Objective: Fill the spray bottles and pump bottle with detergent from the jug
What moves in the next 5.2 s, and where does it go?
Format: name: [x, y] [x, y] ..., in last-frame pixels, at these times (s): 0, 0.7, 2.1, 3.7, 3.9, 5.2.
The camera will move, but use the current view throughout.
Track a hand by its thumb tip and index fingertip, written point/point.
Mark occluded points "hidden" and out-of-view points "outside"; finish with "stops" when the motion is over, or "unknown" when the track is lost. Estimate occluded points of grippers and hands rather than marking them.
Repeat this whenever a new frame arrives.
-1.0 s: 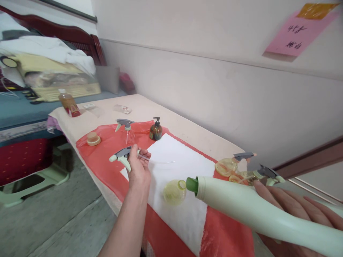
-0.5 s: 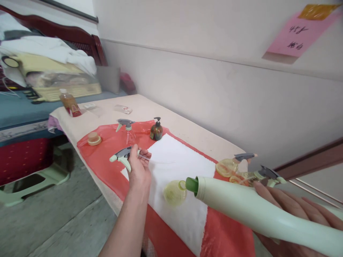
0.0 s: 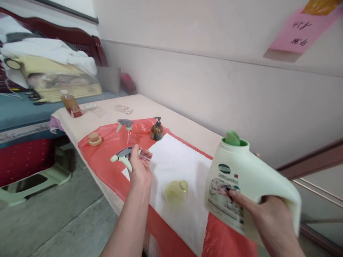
white detergent jug with green spout: [247, 189] [208, 156] stops
yellow translucent spray bottle: [176, 192] [176, 192] [212, 199] [200, 190] [200, 192] [234, 180]
grey spray head with pale green nozzle and trigger: [123, 156] [130, 151] [204, 166] [189, 167] [193, 164] [253, 173]
left hand: [137, 144]/[140, 150] [144, 142]/[146, 148] [201, 166]/[203, 170] [185, 160]/[184, 165] [190, 161]/[186, 164] [210, 175]/[205, 177]
right hand: [227, 184]/[236, 182] [191, 195]/[202, 179] [201, 208]/[216, 186] [215, 195]/[197, 184] [217, 199]/[198, 187] [229, 180]/[241, 175]

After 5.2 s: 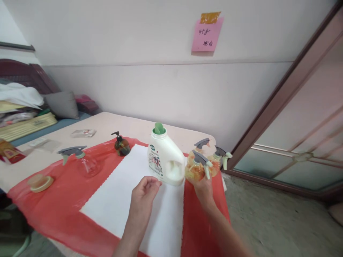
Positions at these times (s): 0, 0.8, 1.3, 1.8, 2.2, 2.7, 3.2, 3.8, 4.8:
pink translucent spray bottle: [89, 166] [89, 166] [89, 166] [125, 186] [165, 209] [152, 201] [150, 205] [154, 214] [147, 217]
grey spray head with pale green collar: [72, 152] [72, 152] [72, 152] [100, 163] [131, 174] [120, 175] [123, 176] [132, 177] [68, 190]
left hand: [159, 180]/[159, 183] [140, 174]/[139, 177] [105, 159]/[100, 163] unknown
right hand: [190, 173]/[200, 164] [169, 203]/[171, 205] [173, 199]/[175, 204] [165, 200]/[167, 205] [171, 192]/[156, 198] [159, 211]/[159, 192] [148, 238]/[154, 191] [150, 241]/[152, 200] [166, 191]/[173, 175]

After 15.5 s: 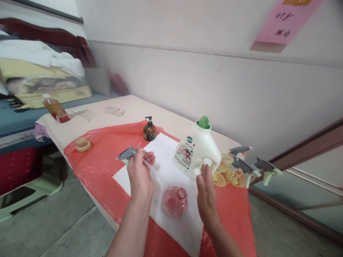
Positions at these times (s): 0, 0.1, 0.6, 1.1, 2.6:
pink translucent spray bottle: [175, 202] [175, 202] [175, 200] [183, 197] [205, 212]
grey spray head with pale green collar: [128, 154] [128, 154] [146, 156] [171, 162] [181, 162]
left hand: [141, 148]/[145, 151] [142, 149]/[146, 152] [157, 155]/[162, 155] [185, 166]/[184, 165] [191, 167]/[193, 171]
right hand: [198, 177]/[207, 165] [192, 198]/[199, 176] [174, 213]/[180, 185] [179, 211]/[189, 182] [213, 202]/[194, 189]

